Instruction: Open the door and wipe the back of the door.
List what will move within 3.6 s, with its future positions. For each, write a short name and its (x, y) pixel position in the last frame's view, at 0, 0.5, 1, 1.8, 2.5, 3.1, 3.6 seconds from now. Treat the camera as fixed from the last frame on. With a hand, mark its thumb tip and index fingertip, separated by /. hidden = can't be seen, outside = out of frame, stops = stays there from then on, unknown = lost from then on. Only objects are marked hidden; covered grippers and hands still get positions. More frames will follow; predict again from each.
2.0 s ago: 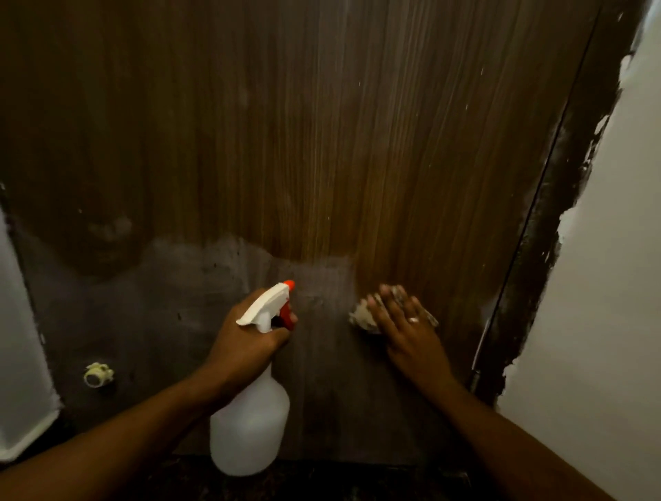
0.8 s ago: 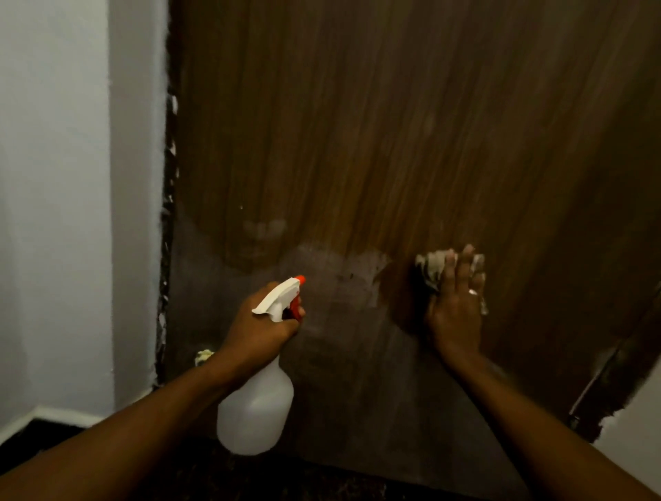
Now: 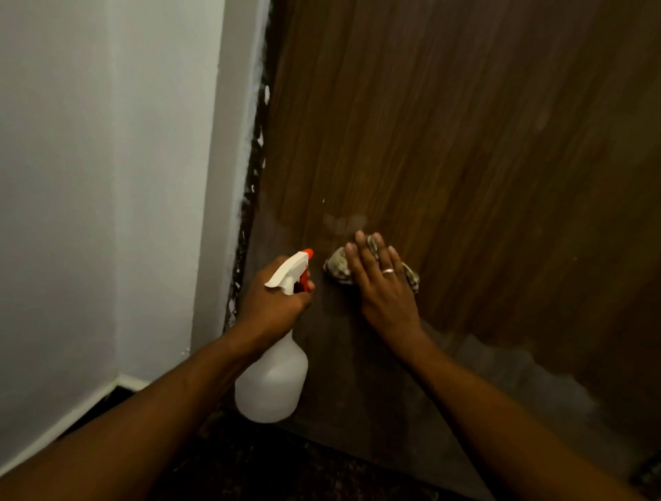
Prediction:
white spray bottle with red nozzle: (277, 356) (243, 351) (200, 350) (217, 369) (292, 379) (330, 394) (362, 412)
checkered cleaning cloth: (364, 267) (314, 248) (268, 248) (337, 309) (383, 284) (400, 322) (440, 347)
left hand: (309, 295)/(301, 254) (275, 285)/(261, 248) (226, 286)/(219, 253) (251, 310)/(247, 274) (323, 324)/(330, 282) (365, 340)/(364, 298) (396, 363)/(394, 320)
right hand: (368, 280)/(355, 244) (311, 262)/(297, 227) (264, 259)/(246, 229) (349, 323)/(321, 291) (382, 303)/(365, 266) (397, 338)/(384, 302) (439, 363)/(435, 326)

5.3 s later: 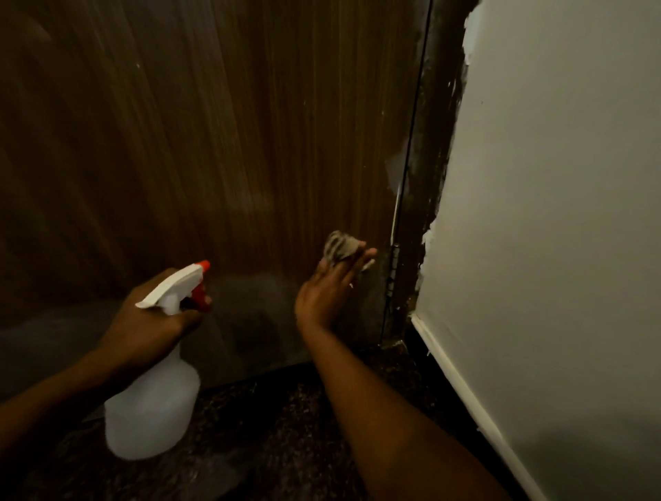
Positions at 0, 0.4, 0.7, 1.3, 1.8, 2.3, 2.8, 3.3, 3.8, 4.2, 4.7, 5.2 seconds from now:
white spray bottle with red nozzle: hidden (224, 379) (262, 467) (271, 473) (275, 460) (235, 452) (163, 469) (99, 488) outside outside outside outside
checkered cleaning cloth: hidden (373, 265) (369, 303) (373, 315) (373, 312) (324, 312) (288, 314) (244, 314) (203, 315) (176, 320) (68, 342) outside

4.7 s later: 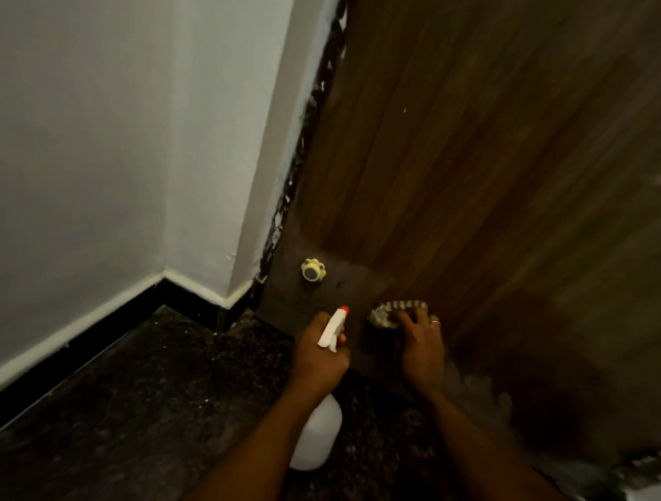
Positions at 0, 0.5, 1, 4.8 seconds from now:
white spray bottle with red nozzle: (321, 411) (279, 391) (270, 386) (475, 462)
checkered cleaning cloth: (397, 313) (354, 283) (288, 218) (535, 416)
left hand: (341, 347)/(347, 329) (298, 328)/(304, 304) (286, 322)/(289, 301) (497, 439)/(521, 418)
right hand: (404, 340)/(396, 317) (363, 307)/(353, 289) (310, 249)/(299, 235) (518, 400)/(534, 417)

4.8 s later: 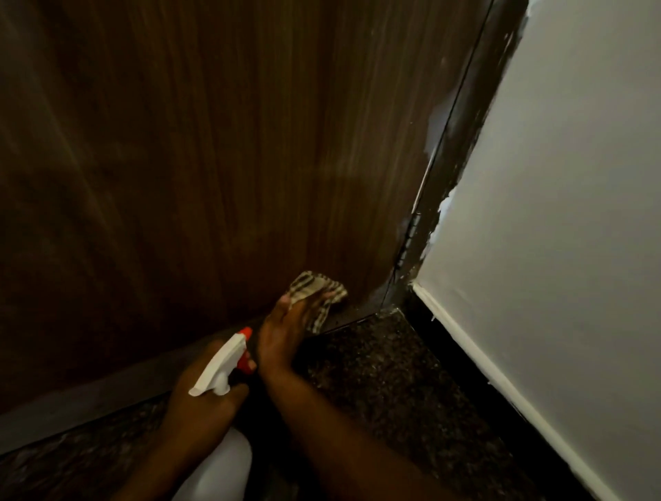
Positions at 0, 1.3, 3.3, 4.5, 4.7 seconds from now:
white spray bottle with red nozzle: (217, 455) outside outside outside outside
checkered cleaning cloth: (315, 295) (306, 334) (94, 365) (53, 413) (47, 420)
left hand: (251, 384)/(253, 346) (215, 417)/(212, 384) outside outside outside
right hand: (289, 295)/(319, 294) (317, 335)/(321, 329) (109, 400)/(95, 393) unknown

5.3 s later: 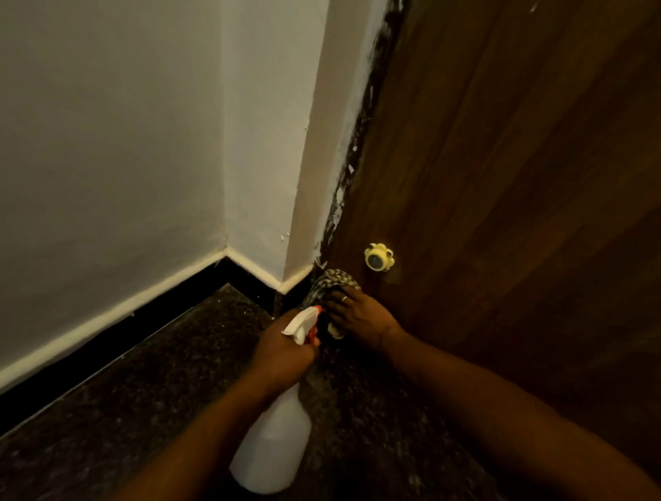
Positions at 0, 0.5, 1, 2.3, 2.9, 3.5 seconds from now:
white spray bottle with red nozzle: (280, 416) (323, 414) (328, 424) hidden hidden hidden
checkered cleaning cloth: (333, 293) (408, 276) (516, 351) hidden hidden hidden
left hand: (316, 341)/(315, 306) (362, 339)/(367, 303) (374, 355)/(380, 314) unknown
right hand: (345, 318)/(328, 305) (436, 309)/(413, 285) (536, 403)/(502, 353) unknown

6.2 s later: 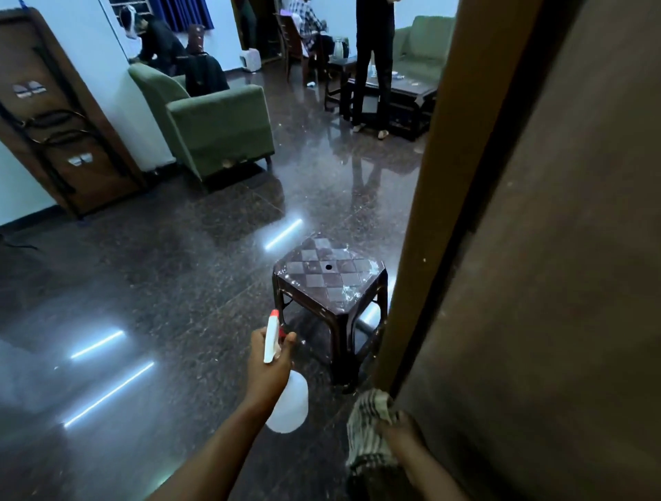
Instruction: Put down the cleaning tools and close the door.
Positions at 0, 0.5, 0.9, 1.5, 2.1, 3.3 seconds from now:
white spray bottle with red nozzle: (284, 384) (303, 245) (316, 244) (311, 233) hidden hidden
checkered cleaning cloth: (370, 432) (333, 271) (337, 268) (334, 269) (334, 269) hidden
brown wooden door: (558, 300) (558, 300) (558, 300) (558, 300) (558, 300) outside
left hand: (293, 334)/(282, 335) (314, 228)/(307, 234) (323, 234)/(318, 236) (314, 236)/(295, 220) (363, 347)/(371, 339) unknown
right hand: (375, 431)/(383, 423) (334, 264)/(334, 259) (331, 279)/(331, 271) (327, 260)/(342, 245) (372, 367)/(396, 348) outside

